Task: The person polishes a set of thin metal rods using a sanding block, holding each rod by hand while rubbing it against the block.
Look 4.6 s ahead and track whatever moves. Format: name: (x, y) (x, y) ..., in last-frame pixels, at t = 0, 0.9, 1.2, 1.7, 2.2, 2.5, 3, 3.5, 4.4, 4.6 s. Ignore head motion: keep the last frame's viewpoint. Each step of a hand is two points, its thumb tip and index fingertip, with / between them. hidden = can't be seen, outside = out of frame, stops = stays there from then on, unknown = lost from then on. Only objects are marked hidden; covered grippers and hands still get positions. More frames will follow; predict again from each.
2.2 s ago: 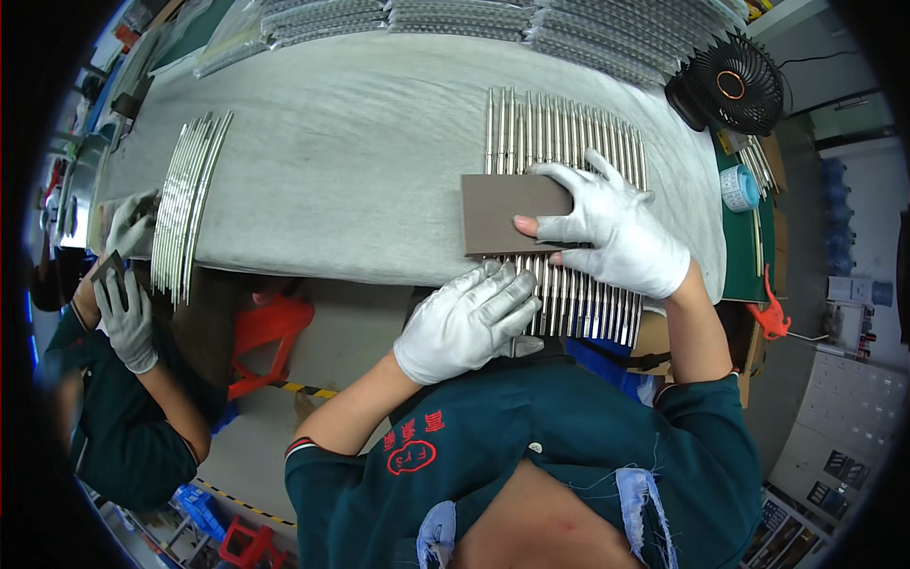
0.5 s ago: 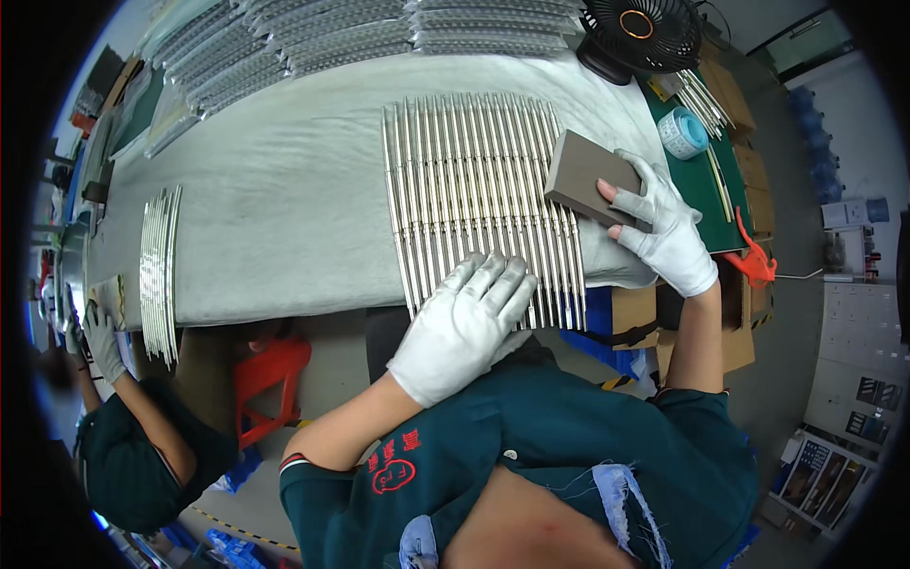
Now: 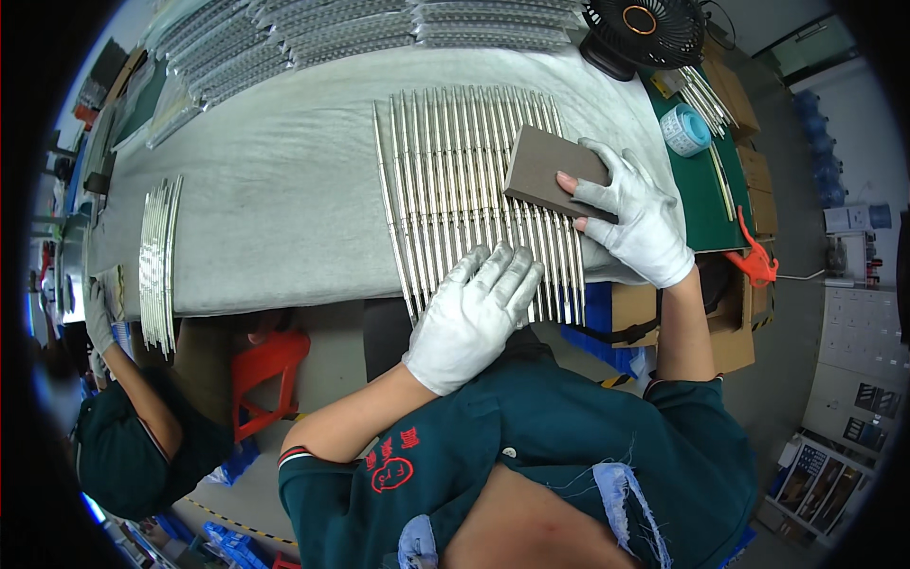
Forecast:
gray-brown sanding block: (557, 172) (563, 180) (519, 210) (522, 203) (492, 220) (598, 165) (614, 167) (612, 173) (542, 124) (586, 152)
left hand: (517, 312)/(536, 261) (534, 339)/(541, 288) (532, 341)/(535, 290) (534, 339)/(535, 295) (534, 340)/(536, 293) (535, 337)/(538, 284) (542, 329)/(551, 273) (593, 315)/(606, 263) (585, 316)/(591, 247) (385, 187)/(362, 146)
right hand: (578, 224)/(560, 179) (587, 233)/(564, 193) (564, 251)/(528, 220) (556, 243)/(519, 217) (545, 258)/(507, 231) (624, 223)/(604, 175) (633, 220)/(618, 171) (629, 226)/(614, 182) (571, 189)/(550, 143) (606, 202)/(587, 158)

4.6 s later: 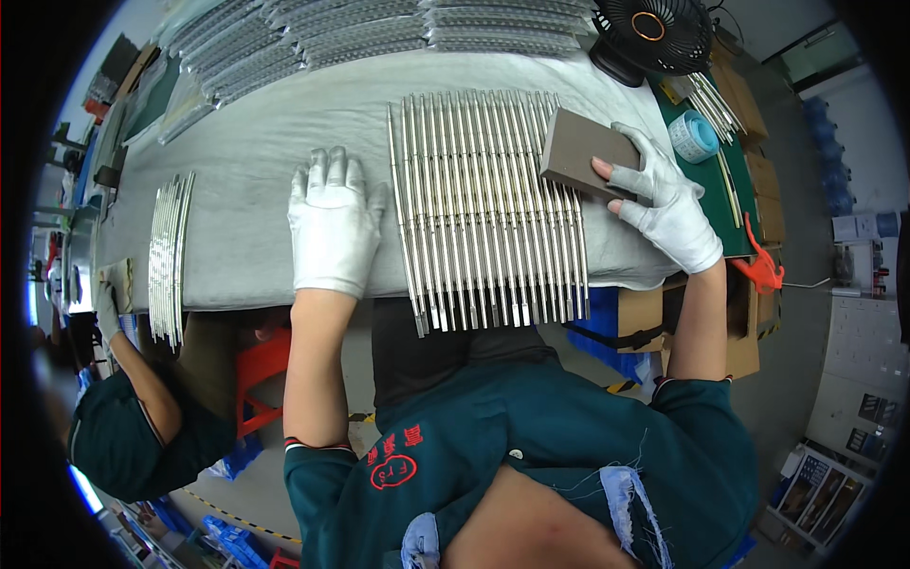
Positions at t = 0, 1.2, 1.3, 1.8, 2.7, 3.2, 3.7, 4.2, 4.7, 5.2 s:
gray-brown sanding block: (590, 156) (556, 132) (573, 149) (646, 91) (657, 95) (654, 95) (651, 94) stops
set of thin metal rods: (489, 211) (489, 211) (489, 211) (489, 211) (492, 213) (480, 211) (486, 212) (478, 214) (456, 216) (445, 216)
left hand: (389, 191)/(367, 150) (417, 279)/(388, 220) (437, 330)/(389, 250) (400, 212)/(377, 156) (483, 125)/(475, 69) (430, 134)/(432, 77) (553, 125)/(546, 68) (538, 141)/(541, 85) (498, 147)/(510, 93) (611, 146)/(617, 97)
right hand: (610, 206)/(591, 162) (576, 197)/(554, 152) (596, 203)/(578, 157) (617, 143)/(661, 99) (624, 146)/(674, 108) (621, 146)/(675, 108) (616, 146)/(671, 107) (612, 149)/(666, 108) stops

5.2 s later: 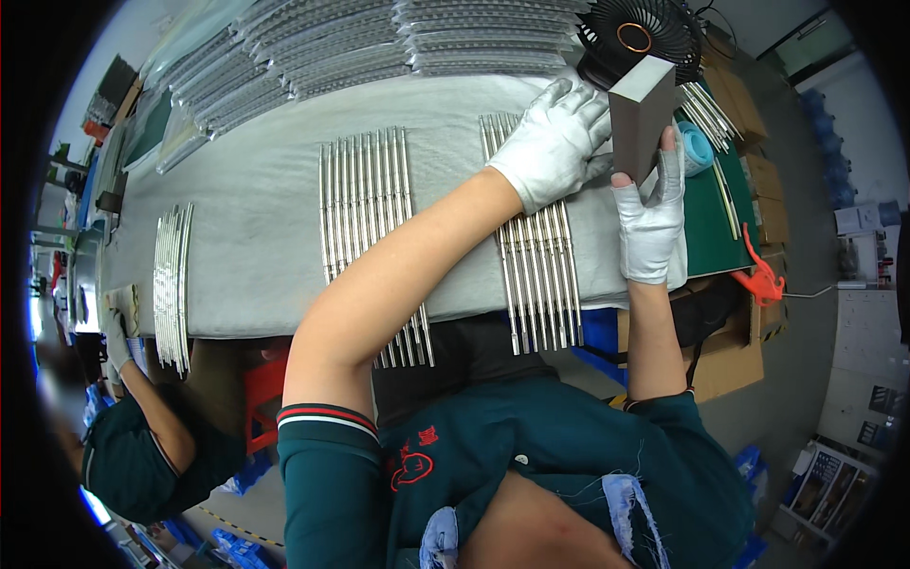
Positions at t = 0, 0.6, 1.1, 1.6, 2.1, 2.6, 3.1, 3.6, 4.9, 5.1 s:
left hand: (610, 169)/(616, 118) (566, 181)/(568, 118) (596, 178)/(598, 112) (529, 168)/(534, 101) (605, 176)/(617, 133) (597, 176)/(603, 126) (590, 185)/(598, 134) (599, 177)/(602, 116) (462, 131)/(452, 73) (401, 97)/(378, 62)

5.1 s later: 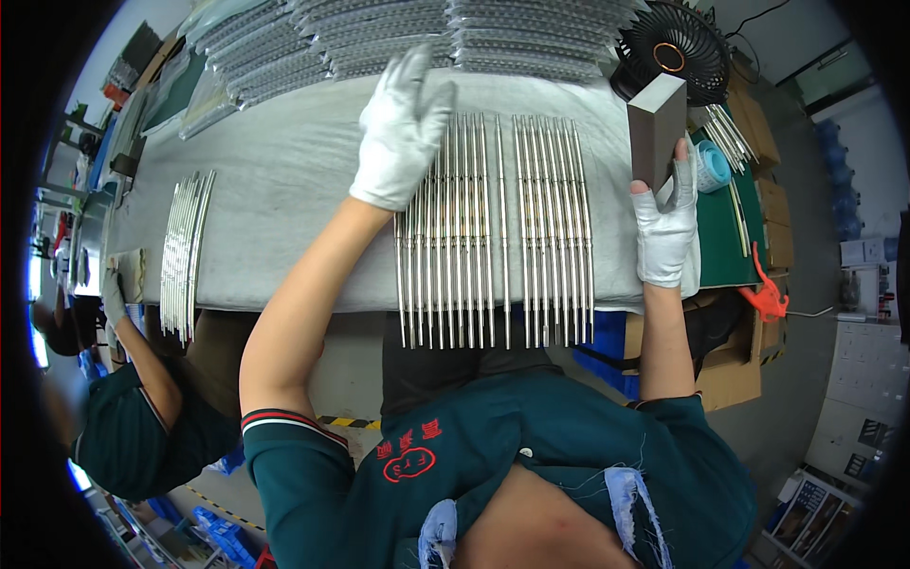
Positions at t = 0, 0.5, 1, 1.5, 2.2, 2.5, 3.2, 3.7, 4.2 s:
gray-brown sanding block: (657, 131) (621, 140) (553, 216) (482, 206) (486, 196) (528, 193) (551, 218) (593, 226) (572, 204)
left hand: (444, 88)/(422, 51) (374, 162)/(402, 132) (363, 173)/(404, 142) (365, 170)/(411, 141) (372, 175)/(414, 139) (369, 173)/(414, 141) (369, 174)/(414, 142) (393, 182)/(420, 140) (504, 215)/(504, 166)
right hand: (623, 182)/(678, 140) (611, 202)/(637, 149) (579, 263)/(555, 232) (528, 249)/(497, 221) (530, 238)/(499, 210) (552, 235)/(521, 204) (576, 257)/(546, 231) (623, 269)/(596, 234) (593, 254)/(571, 216)

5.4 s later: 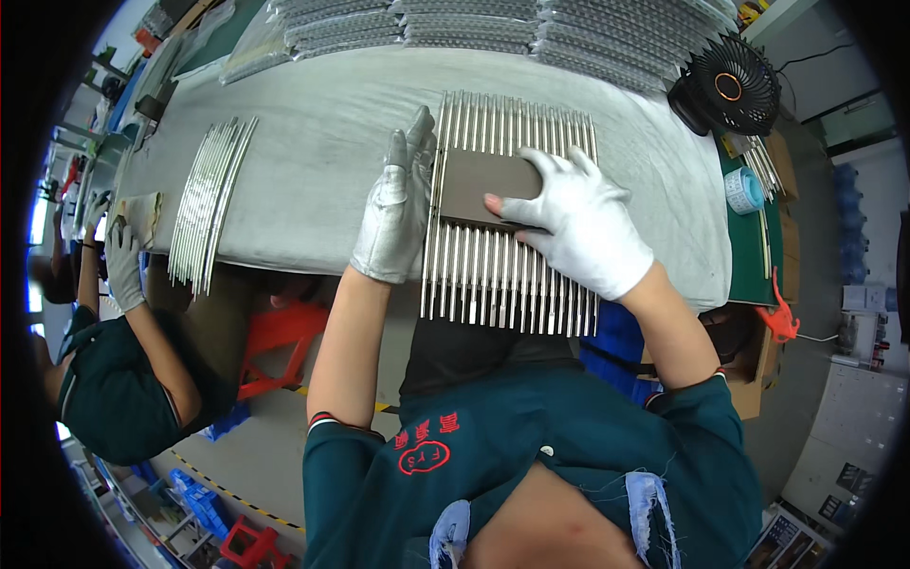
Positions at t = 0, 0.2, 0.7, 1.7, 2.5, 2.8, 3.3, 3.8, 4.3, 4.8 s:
gray-brown sanding block: (491, 189) (533, 199) (528, 156) (549, 198) (731, 58) (675, 58) (662, 58) (694, 64) (690, 60) (702, 70)
set of thin metal rods: (513, 213) (509, 213) (511, 216) (554, 217) (559, 217) (542, 220) (548, 220) (542, 222) stops
left hand: (389, 137)/(427, 114) (382, 139)/(422, 117) (470, 199)/(450, 144) (444, 138)/(476, 127) (458, 137)/(454, 108) (520, 109)/(518, 85) (529, 106)/(524, 83) (563, 144)/(568, 92) (578, 146)/(583, 93) (542, 142)/(557, 82)
right hand: (543, 239)/(516, 207) (563, 244)/(535, 210) (552, 197)/(529, 161) (585, 245)/(558, 214) (688, 92)/(743, 73) (644, 102)/(705, 74) (630, 100)/(685, 68) (658, 100)/(709, 77) (662, 98)/(705, 76) (680, 92)/(708, 74)

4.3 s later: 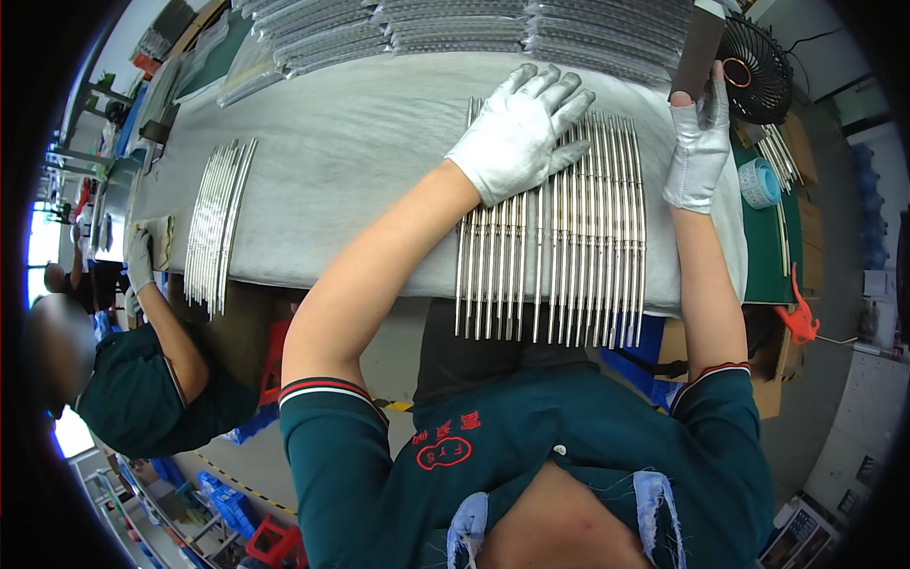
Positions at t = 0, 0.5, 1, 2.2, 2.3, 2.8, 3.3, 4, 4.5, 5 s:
gray-brown sanding block: (698, 47) (711, 58) (712, 66) (671, 58) (697, 68) (689, 58) (716, 58) (717, 60) (684, 51) (676, 50)
set of thin metal rods: (552, 225) (545, 226) (526, 229) (515, 223) (521, 220) (496, 224) (483, 219) (489, 219) (491, 219) (506, 219)
left hand: (585, 146)/(586, 88) (546, 144)/(557, 80) (632, 167)/(647, 111) (638, 170)/(645, 120) (669, 179)/(678, 141) (605, 150)/(602, 81) (557, 332)/(548, 236) (606, 358)/(612, 257) (614, 366)/(624, 266) (549, 330)/(538, 233)
right hand: (670, 90)/(715, 63) (689, 83)/(719, 61) (687, 90)/(727, 66) (646, 103)/(740, 66) (649, 106)/(750, 74) (660, 96)/(750, 55) (688, 91)/(721, 65) (691, 95)/(724, 68) (660, 95)/(700, 59) (649, 96)/(691, 57)

